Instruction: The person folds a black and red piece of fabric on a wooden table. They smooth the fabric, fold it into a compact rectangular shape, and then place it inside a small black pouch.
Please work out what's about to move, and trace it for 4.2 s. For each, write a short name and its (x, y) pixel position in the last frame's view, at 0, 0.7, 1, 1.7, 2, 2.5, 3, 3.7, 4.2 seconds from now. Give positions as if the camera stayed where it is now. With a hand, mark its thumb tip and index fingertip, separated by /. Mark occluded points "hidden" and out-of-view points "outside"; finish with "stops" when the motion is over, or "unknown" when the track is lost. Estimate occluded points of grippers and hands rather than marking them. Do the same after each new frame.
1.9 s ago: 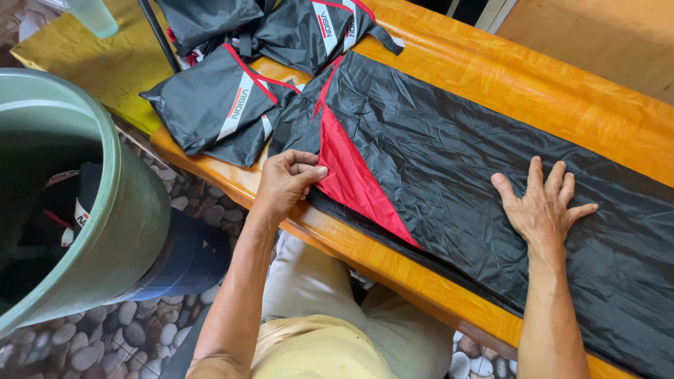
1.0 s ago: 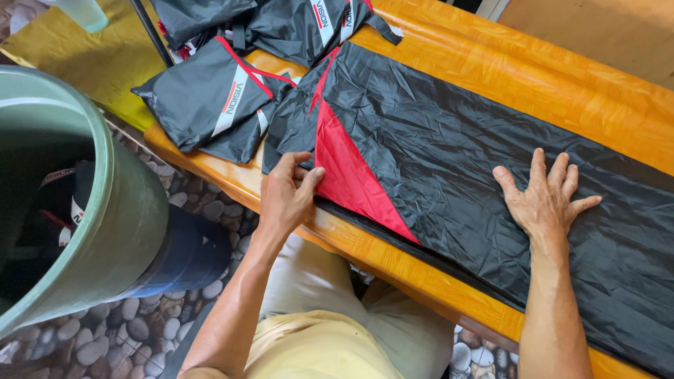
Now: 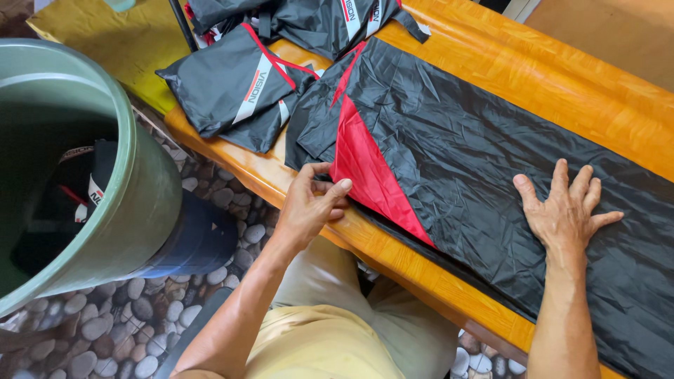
black and red fabric garment: (521, 205) (520, 209) (520, 211) (498, 183) stops
left hand: (349, 181)/(334, 170) (348, 182)/(339, 163) (343, 181)/(326, 150) (480, 202)/(480, 152) (479, 209)/(478, 153) (475, 209)/(479, 152) (464, 209)/(473, 152) (456, 209)/(471, 150) (467, 208)/(473, 148)
right hand: (520, 177)/(562, 163) (521, 179)/(565, 163) (521, 180)/(564, 165) (524, 179)/(568, 162) (523, 197)/(565, 170) (613, 178)/(660, 159) (661, 200)/outside outside (613, 242)/(660, 225)

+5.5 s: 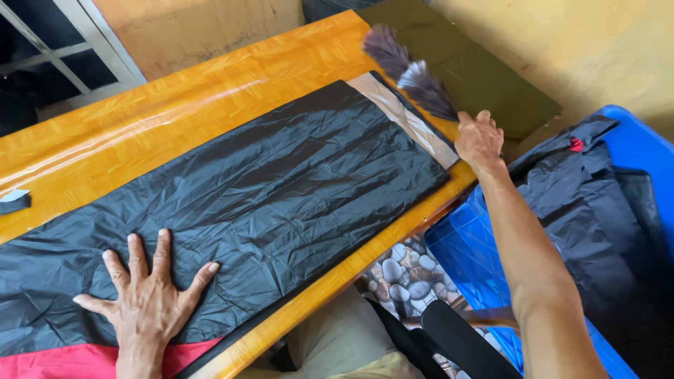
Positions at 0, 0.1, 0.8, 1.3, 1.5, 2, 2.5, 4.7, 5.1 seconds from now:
left hand: (216, 264)/(165, 230) (213, 263)/(163, 230) (215, 263)/(164, 230) (218, 263)/(167, 231) (219, 261)/(169, 228) (219, 262)/(169, 228) (216, 268)/(164, 231) outside outside
right hand: (465, 130)/(458, 121) (470, 137)/(462, 123) (396, 146)/(403, 119) (326, 212)/(318, 167) (272, 268)/(255, 218) (404, 147)/(414, 125) (221, 220)/(211, 178) unknown

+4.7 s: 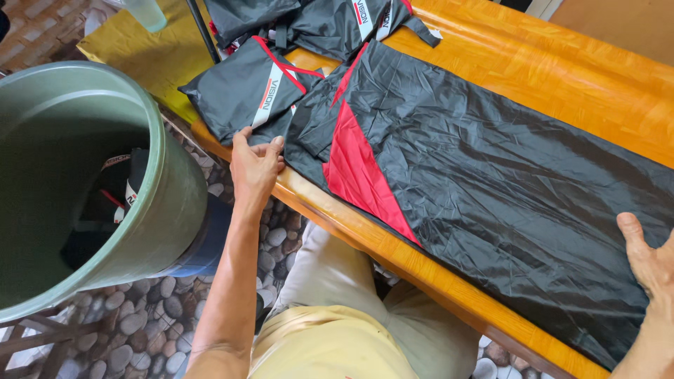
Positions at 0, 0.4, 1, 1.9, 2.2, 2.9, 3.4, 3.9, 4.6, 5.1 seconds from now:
black and red fabric garment: (495, 184) (495, 184) (515, 197) (511, 180) stops
left hand: (277, 138)/(252, 128) (265, 119)/(251, 107) (298, 146)/(277, 127) (517, 148)/(505, 105) (501, 115)/(473, 82) (426, 70)/(402, 53) (442, 79)/(409, 50) (444, 81)/(413, 50) stops

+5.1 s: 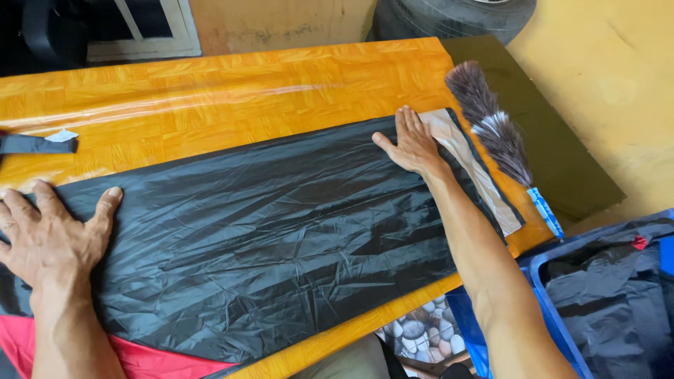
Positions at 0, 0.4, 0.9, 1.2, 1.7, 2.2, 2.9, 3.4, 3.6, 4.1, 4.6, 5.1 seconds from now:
black and red fabric garment: (237, 247) (237, 247) (237, 247) (237, 247) (274, 242) stops
left hand: (116, 186)/(35, 182) (108, 190)/(33, 183) (111, 189)/(34, 183) (86, 189)/(22, 188) outside outside outside (122, 187)/(88, 163) (139, 215)/(110, 184) (142, 258)/(73, 231) (90, 201)/(28, 200) (106, 202)/(5, 199)
right hand: (376, 135)/(400, 110) (311, 123)/(343, 88) (180, 194)/(211, 148) (235, 178)/(272, 135) (238, 177)/(276, 137) (239, 174)/(276, 134) (242, 177)/(278, 133) (242, 179)/(269, 136) (242, 179)/(268, 135) (243, 178)/(268, 134) (241, 176)/(269, 136) (247, 174)/(274, 135)

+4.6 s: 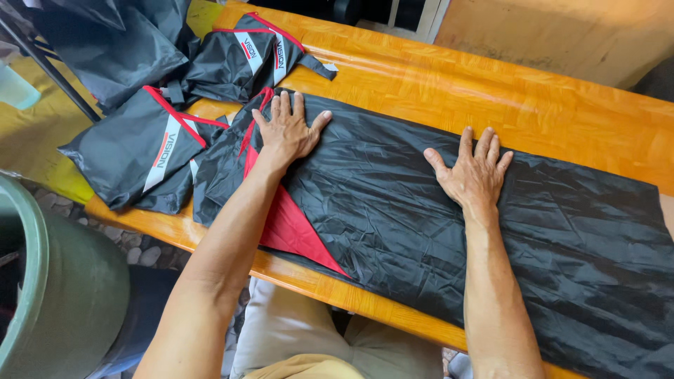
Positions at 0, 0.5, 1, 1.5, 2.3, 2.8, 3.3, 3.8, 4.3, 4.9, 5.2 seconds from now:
black and red fabric garment: (427, 216) (427, 216) (427, 216) (427, 216) (407, 212) (409, 229) (394, 244) (392, 243) (394, 244) (397, 251) (393, 251)
left hand: (330, 111)/(299, 95) (338, 116)/(292, 87) (431, 224)/(434, 186) (424, 238)/(427, 229) (435, 267)/(434, 229) (430, 269)/(434, 226) (371, 270)/(410, 273) (331, 256)/(345, 233) (301, 259)/(305, 237) (210, 204)/(198, 201) (354, 222)/(354, 188)
right hand: (428, 149)/(468, 131) (434, 150)/(473, 132) (431, 150)/(471, 130) (437, 147)/(475, 129) (457, 153)/(460, 144) (488, 193)/(486, 204) (445, 288)/(435, 278) (437, 289)/(426, 279) (412, 296)/(422, 289) (409, 302)/(416, 294) (411, 302)/(416, 292)

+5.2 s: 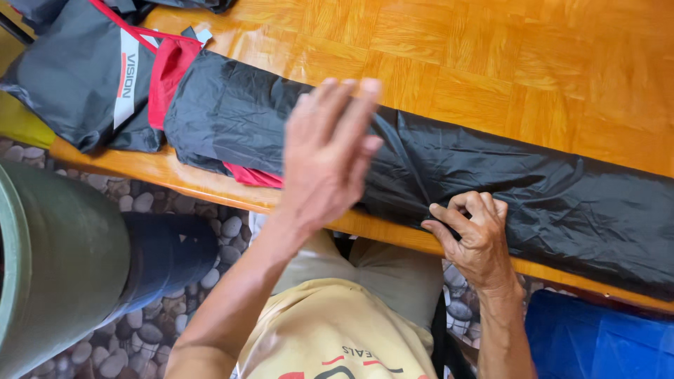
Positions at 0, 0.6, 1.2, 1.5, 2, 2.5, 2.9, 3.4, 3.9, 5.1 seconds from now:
black and red fabric garment: (405, 171) (419, 172) stops
left hand: (366, 138)/(365, 96) (436, 205)/(436, 138) (430, 210)/(430, 136) (432, 210)/(430, 136) (417, 173)/(389, 111) (381, 139)/(334, 81) (365, 152)/(320, 85) (303, 128)/(243, 82) (308, 137)/(239, 73) (443, 227)/(463, 150)
right hand: (425, 220)/(430, 210) (439, 232)/(454, 194) (480, 190)/(530, 147) (555, 183)/(598, 162) (582, 187)/(629, 171) (579, 173)/(628, 164) (561, 190)/(625, 172) (556, 191)/(625, 170) (552, 193)/(623, 175) (465, 191)/(506, 140)

